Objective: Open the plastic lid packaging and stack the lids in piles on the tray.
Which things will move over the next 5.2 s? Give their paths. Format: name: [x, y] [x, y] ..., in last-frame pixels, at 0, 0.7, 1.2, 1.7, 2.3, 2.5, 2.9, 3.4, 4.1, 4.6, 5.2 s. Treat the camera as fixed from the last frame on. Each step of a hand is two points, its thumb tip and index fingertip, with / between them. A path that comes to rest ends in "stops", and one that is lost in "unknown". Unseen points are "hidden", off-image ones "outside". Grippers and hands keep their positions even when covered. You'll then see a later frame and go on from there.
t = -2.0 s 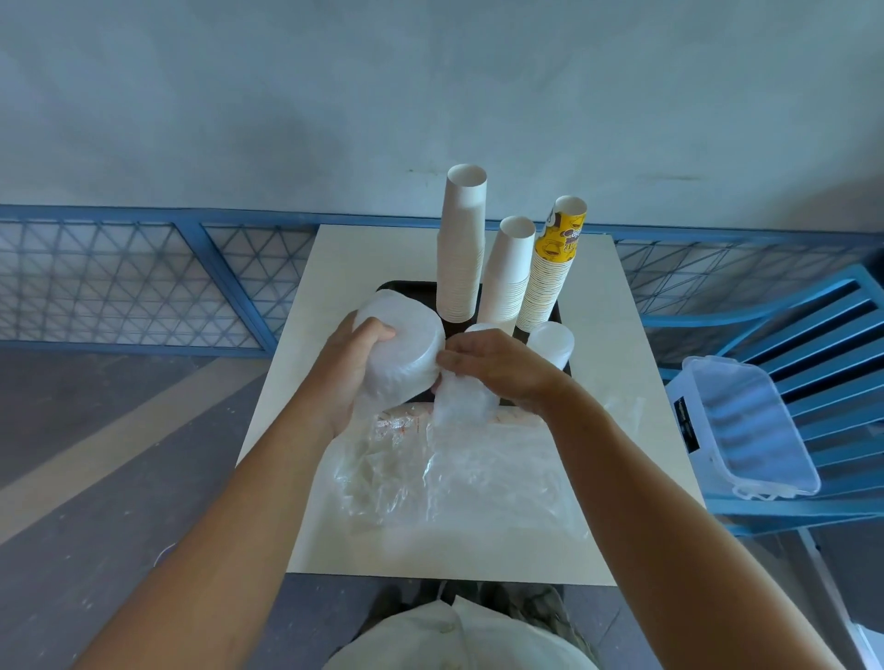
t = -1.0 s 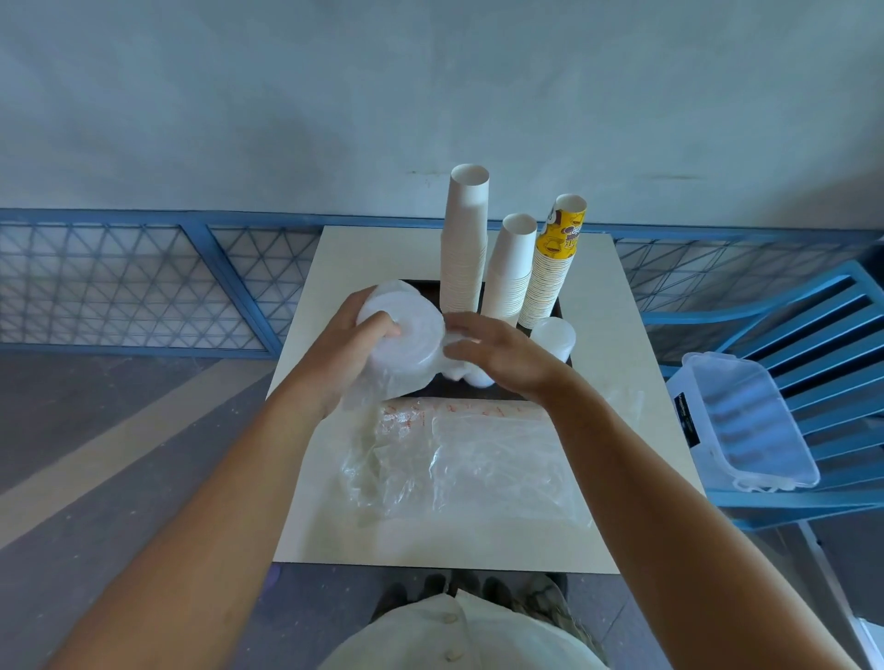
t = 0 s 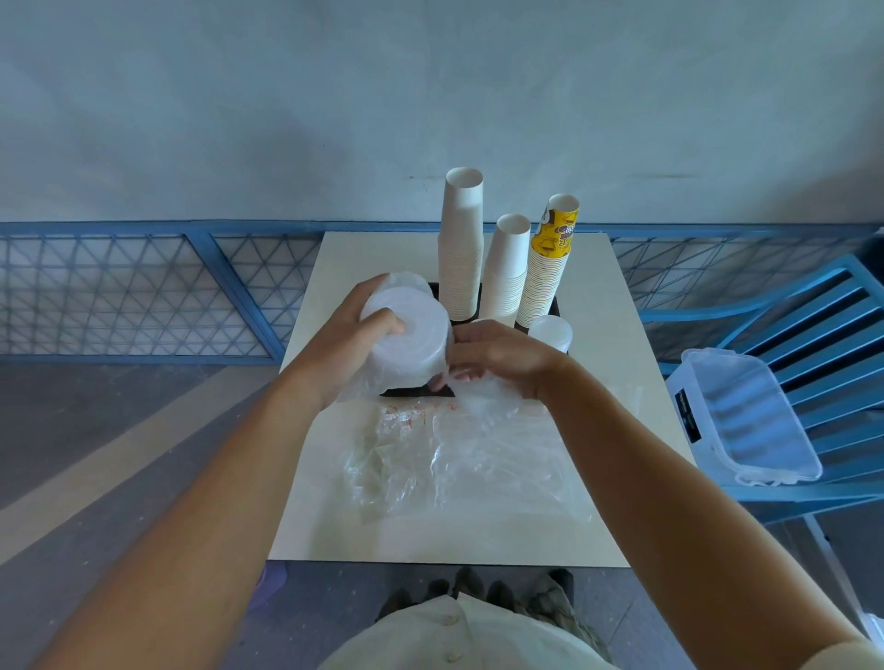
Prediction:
clear plastic lid sleeve: [421, 376] [400, 365] [421, 354] [467, 305] [508, 273] [497, 283] [500, 300] [534, 284] [513, 309] [514, 307] [504, 351]
stack of white plastic lids: [407, 336] [390, 329] [369, 340] [451, 315] [531, 267] [504, 299] [503, 295] [530, 297] [534, 274] [506, 278] [503, 293]
left hand: [403, 319]/[397, 273] [391, 321]/[387, 269] [364, 337]/[370, 291] [436, 287]/[443, 271] [488, 332]/[499, 359] [475, 276]/[484, 289] [506, 284]/[494, 279] [556, 285]/[533, 277] [457, 282]/[474, 299] [519, 271]/[497, 255] [527, 286]/[490, 265]
right hand: [441, 361]/[434, 370] [468, 349]/[455, 320] [520, 348]/[515, 357] [465, 305]/[444, 312] [532, 275]/[515, 268] [514, 297]/[501, 292] [549, 290]/[549, 301] [554, 277]/[531, 283] [535, 281]/[520, 268] [546, 261]/[536, 268] [573, 285]/[576, 256]

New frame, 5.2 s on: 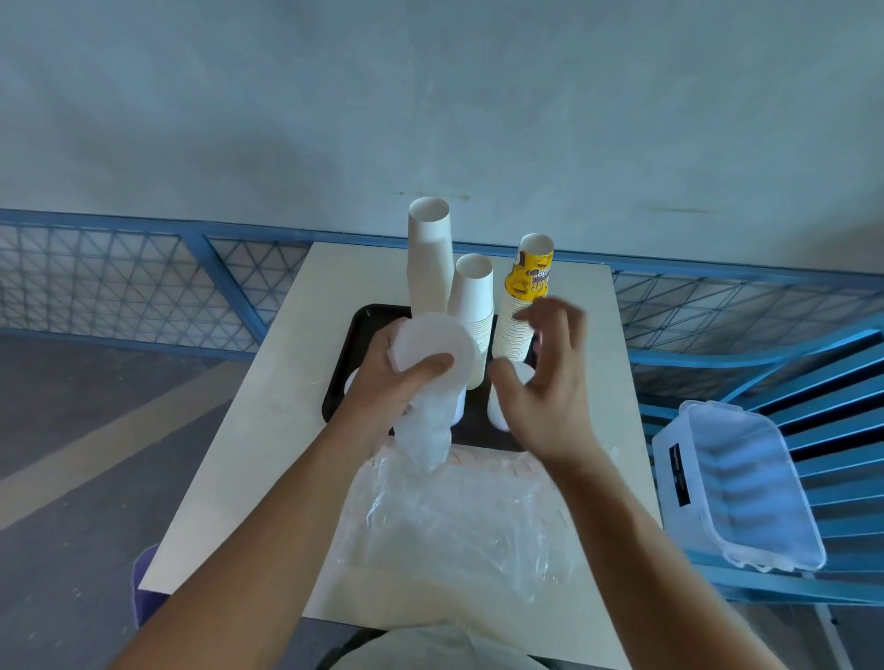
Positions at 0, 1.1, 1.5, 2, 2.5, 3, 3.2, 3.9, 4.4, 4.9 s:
clear plastic lid sleeve: [425, 421] [374, 412] [264, 394] [206, 385] [215, 382] [225, 370] [229, 367] [236, 362] [237, 364] [242, 369]
stack of white plastic lids: [432, 354] [374, 355] [276, 343] [222, 333] [232, 331] [241, 323] [244, 323] [253, 319] stops
left hand: [454, 352]/[428, 317] [371, 393]/[399, 366] [249, 316]/[287, 318] [201, 298]/[235, 299] [210, 302]/[251, 311] [219, 299]/[258, 308] [224, 301]/[260, 306] [229, 289]/[258, 303] [238, 307]/[269, 311] [241, 307]/[256, 301]
right hand: [502, 359]/[512, 324] [367, 355]/[395, 312] [247, 341]/[298, 302] [199, 326]/[261, 292] [197, 324]/[273, 290] [224, 305]/[286, 284] [226, 297]/[290, 282] [237, 316]/[290, 284] [233, 315]/[292, 286] [230, 315]/[287, 284]

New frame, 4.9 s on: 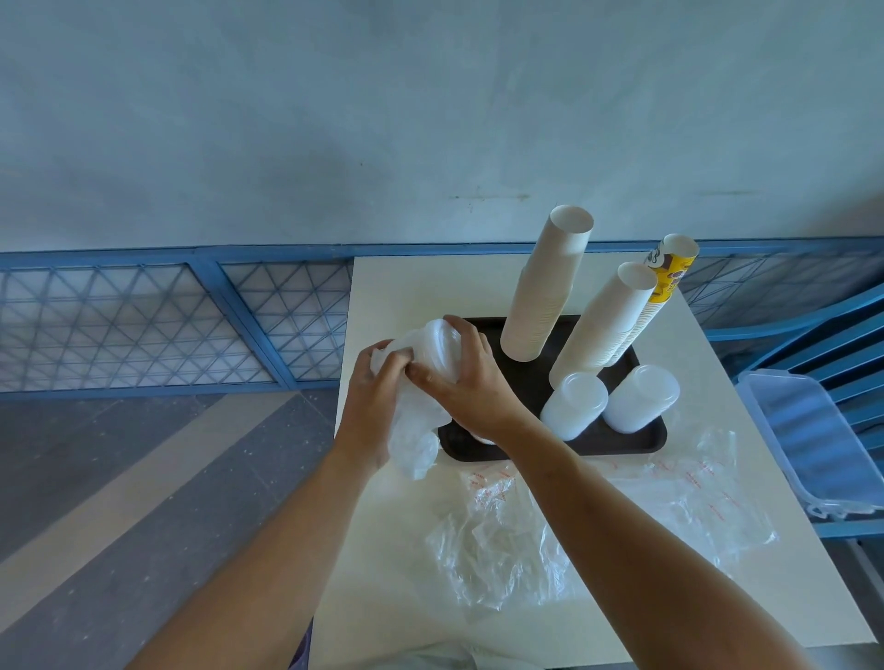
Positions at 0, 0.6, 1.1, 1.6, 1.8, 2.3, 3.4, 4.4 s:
clear plastic lid sleeve: [413, 421] [414, 416] [404, 421] [405, 421] [406, 422] [401, 425] [395, 438] [407, 431]
stack of white plastic lids: [421, 362] [416, 363] [404, 368] [404, 369] [406, 371] [407, 368] [392, 383] [408, 383]
small bunch of white lids: hidden [470, 320] [466, 341] [465, 362] [464, 366] hidden hidden [464, 372]
left hand: [405, 352]/[404, 340] [401, 350]/[406, 354] [391, 353]/[393, 360] [390, 359]/[394, 365] [391, 361]/[396, 367] [393, 351]/[402, 358] [360, 351]/[407, 354] [404, 375]/[401, 353]
right hand: [408, 365]/[445, 318] [444, 338]/[484, 284] [457, 362]/[473, 311] [463, 387]/[465, 343] [461, 392]/[464, 345] [428, 373]/[396, 301] [408, 414]/[380, 339] [476, 385]/[471, 327]

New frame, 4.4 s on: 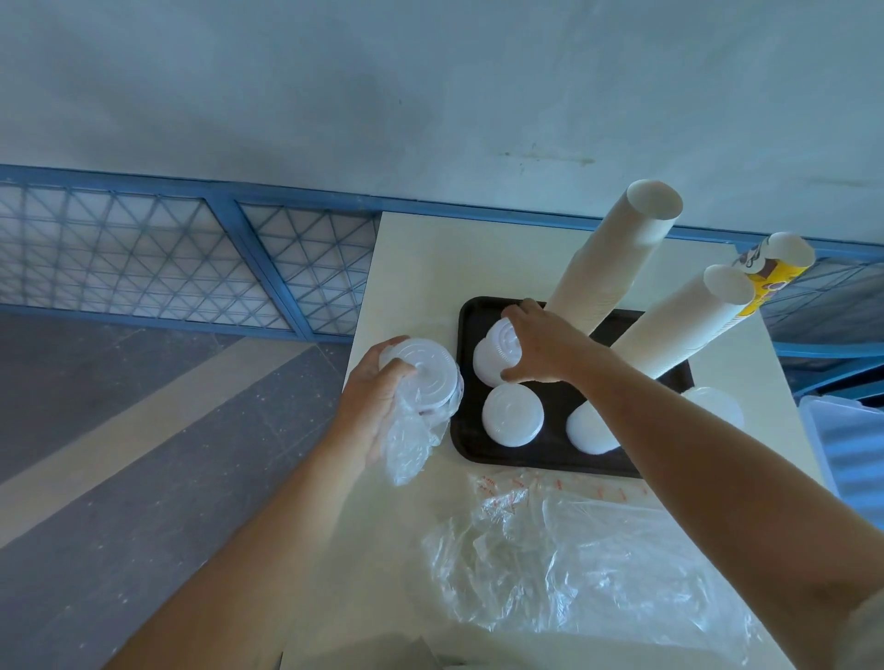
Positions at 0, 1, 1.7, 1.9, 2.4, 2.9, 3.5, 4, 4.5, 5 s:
clear plastic lid sleeve: [413, 431] [421, 417] [423, 415] [425, 416] [422, 421] [417, 432] [416, 435] [425, 431] [426, 420] [432, 395]
stack of white plastic lids: [421, 376] [428, 365] [429, 363] [433, 363] [431, 367] [429, 373] [432, 369] [442, 366] [460, 354] [515, 299]
small bunch of white lids: [504, 341] [490, 350] [491, 347] [493, 351] [497, 354] [503, 356] [515, 358] stops
left hand: [417, 367]/[418, 339] [425, 357]/[426, 333] [425, 354]/[428, 330] [428, 355]/[429, 330] [426, 360]/[428, 334] [430, 363]/[434, 336] [427, 367]/[432, 338] [435, 369]/[450, 343] [437, 354]/[449, 338] [429, 356]/[436, 335]
right hand: [499, 383]/[503, 314] [494, 379]/[482, 324] [477, 362]/[487, 318] [484, 377]/[488, 330] [477, 380]/[493, 318] [450, 374]/[443, 294] [433, 414]/[424, 324] [439, 409]/[431, 325] [452, 397]/[450, 312] [499, 328]/[522, 267]

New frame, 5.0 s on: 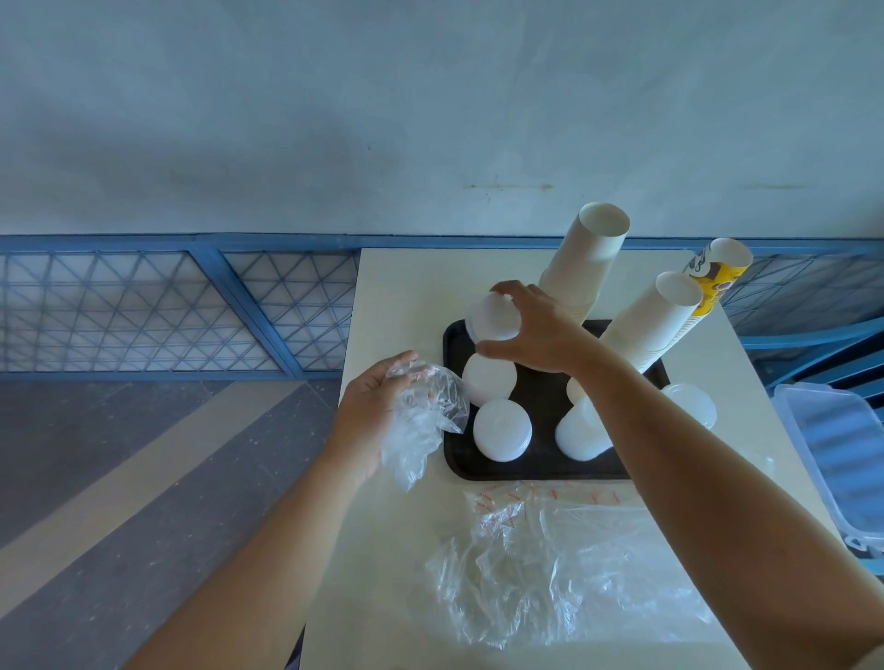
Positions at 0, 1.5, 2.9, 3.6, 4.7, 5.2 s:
clear plastic lid sleeve: [421, 417] [430, 425] [694, 541] [691, 571] [702, 576] [651, 567]
stack of white plastic lids: [492, 319] [482, 370] stops
left hand: [415, 380]/[421, 360] [434, 376]/[434, 355] [639, 496]/[624, 484] [634, 577]/[607, 573] [610, 523]/[616, 555] [577, 524]/[549, 531]
right hand: [478, 348]/[495, 290] [461, 359]/[465, 337] [768, 477]/[745, 505] [771, 526]/[756, 519] [772, 512]/[757, 529] [725, 527]/[718, 530]

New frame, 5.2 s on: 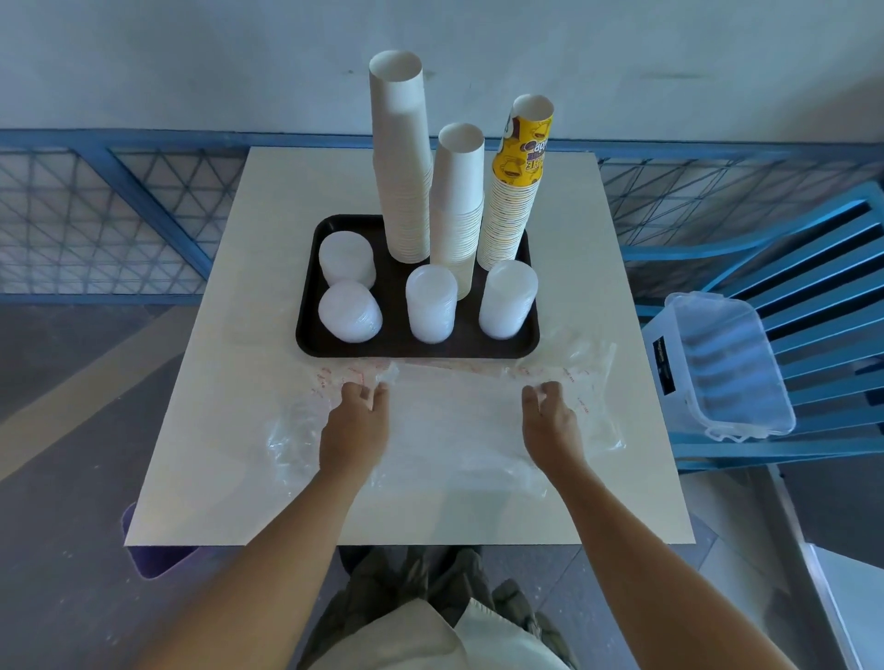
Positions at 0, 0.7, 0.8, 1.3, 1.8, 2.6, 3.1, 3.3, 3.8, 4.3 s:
tall pile of small white lids: [431, 301] [431, 301] [431, 301] [431, 301] [431, 301] [431, 301] [432, 293] [439, 292] [457, 296] [456, 296]
left hand: [382, 381]/[367, 393] [424, 417]/[414, 384] [419, 424]/[408, 388] [419, 423]/[405, 386] [425, 423]/[408, 380] [413, 327]/[411, 295] [435, 299]/[430, 275] [443, 297]/[439, 276] [462, 301]/[455, 278] [465, 299]/[451, 277]
right hand: [532, 390]/[535, 397] [418, 422]/[431, 379] [415, 425]/[429, 384] [459, 425]/[476, 383] [503, 423]/[521, 380] [530, 332]/[539, 290] [495, 313]/[497, 279] [500, 314]/[500, 284] [506, 316]/[508, 284] [499, 318]/[504, 282]

